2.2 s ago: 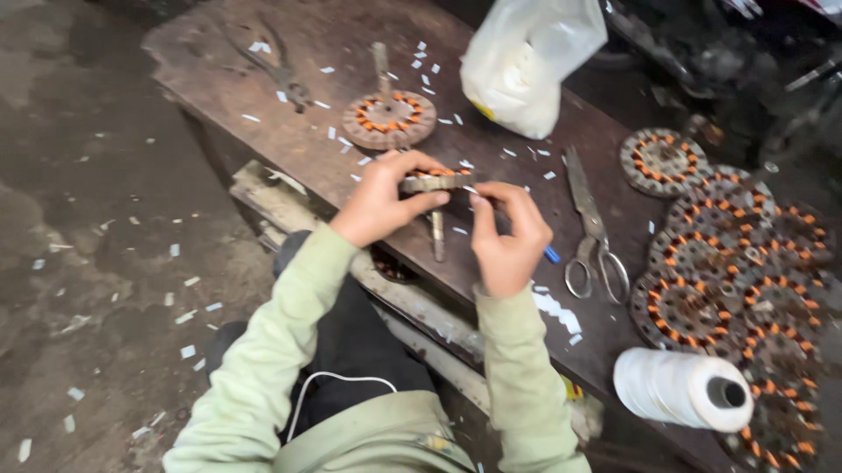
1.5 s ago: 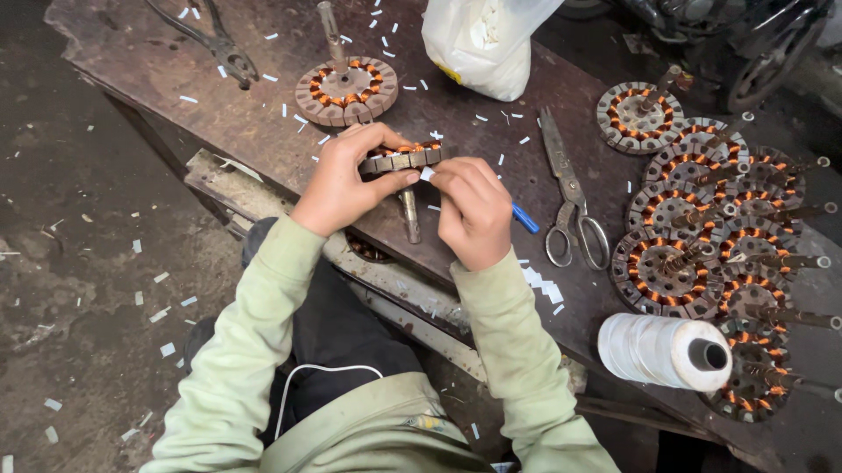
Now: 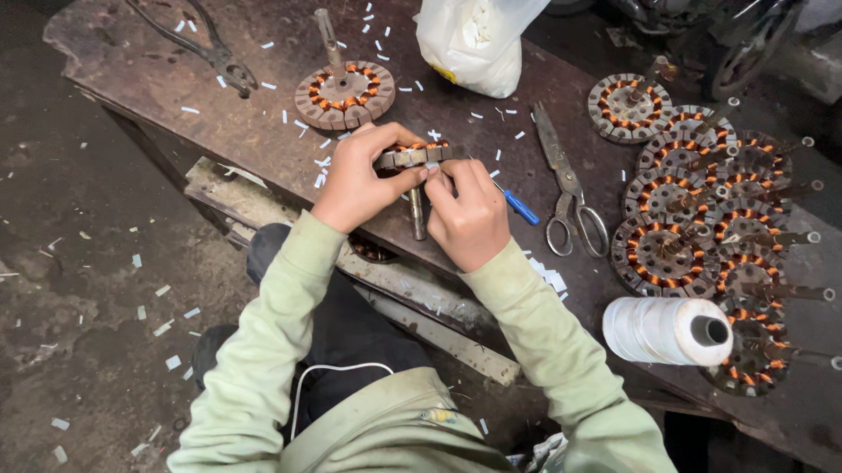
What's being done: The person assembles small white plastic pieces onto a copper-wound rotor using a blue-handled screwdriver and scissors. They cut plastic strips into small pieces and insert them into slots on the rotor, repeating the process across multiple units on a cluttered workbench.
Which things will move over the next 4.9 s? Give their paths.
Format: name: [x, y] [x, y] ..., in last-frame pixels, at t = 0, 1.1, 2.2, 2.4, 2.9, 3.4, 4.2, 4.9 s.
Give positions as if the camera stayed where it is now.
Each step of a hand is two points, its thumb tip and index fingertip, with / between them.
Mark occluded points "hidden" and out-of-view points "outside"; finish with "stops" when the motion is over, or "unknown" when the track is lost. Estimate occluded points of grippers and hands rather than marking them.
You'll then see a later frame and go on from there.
copper-wound rotor with shaft: [413, 156] [418, 154] [438, 148] [436, 152] [432, 153] stops
small white plastic piece: hidden hidden [534, 255] [534, 255] [552, 234] [551, 235] [448, 161] [439, 164]
left hand: [423, 174]/[417, 149] [421, 166]/[417, 136] [443, 168]/[436, 137] [442, 170]/[440, 139] [433, 172]/[429, 146] stops
right hand: [439, 187]/[434, 180] [418, 171]/[438, 133] [538, 246]/[558, 225] [536, 259]/[551, 241] [554, 235]/[560, 235] [548, 236]/[550, 224] [465, 173]/[461, 162] [453, 178]/[448, 165]

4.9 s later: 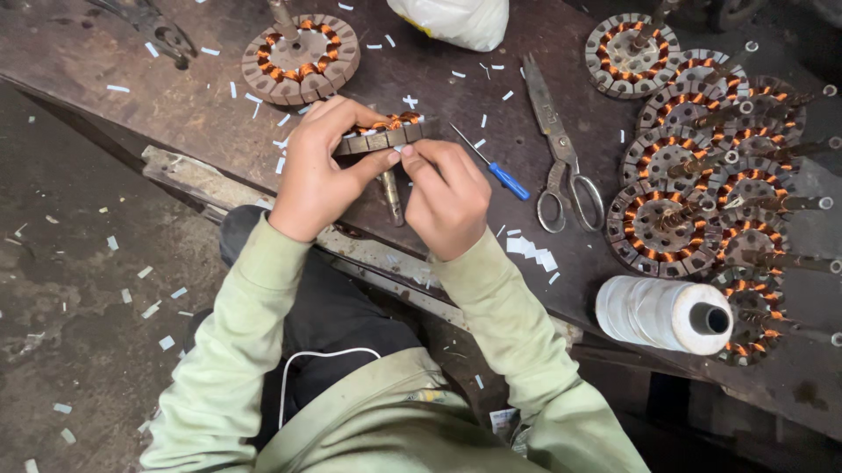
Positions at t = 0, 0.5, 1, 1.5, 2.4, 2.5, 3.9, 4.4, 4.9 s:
left hand: [395, 159]/[380, 129] [395, 158]/[378, 130] [393, 155]/[378, 127] [396, 158]/[377, 133] [382, 172]/[379, 134] [382, 176]/[377, 133] [388, 167]/[379, 125] [386, 170]/[387, 124] [396, 165]/[397, 123]
right hand: [417, 164]/[408, 152] [423, 163]/[415, 153] [412, 165]/[403, 151] [404, 185]/[397, 165] [393, 189]/[382, 168] [400, 192]/[384, 167] [383, 169]/[408, 122] [380, 170]/[410, 122] [390, 169]/[420, 122]

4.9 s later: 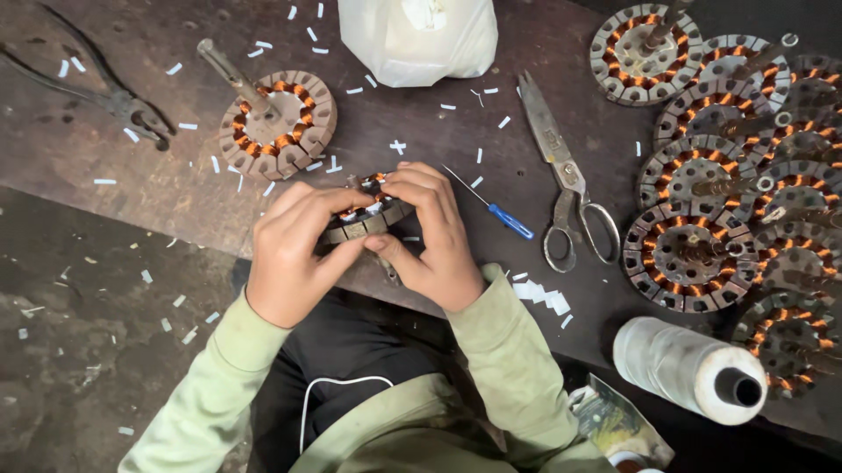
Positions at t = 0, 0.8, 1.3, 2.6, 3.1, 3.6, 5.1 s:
copper-wound rotor with shaft: [368, 217] [378, 220] [371, 226] [371, 224] [372, 221] [373, 222] [376, 235]
blue-handled screwdriver: [489, 205] [489, 205] [489, 205] [406, 274] hidden hidden hidden
left hand: [371, 238]/[363, 199] [374, 243]/[368, 208] [378, 246]/[363, 212] [380, 244]/[364, 219] [376, 240]/[365, 215] [378, 241]/[368, 217] [375, 256]/[363, 232]
right hand: [366, 242]/[391, 186] [367, 242]/[393, 193] [365, 251]/[391, 197] [412, 287]/[407, 257] [405, 267]/[394, 235] [406, 259]/[391, 228] [402, 283]/[391, 255]

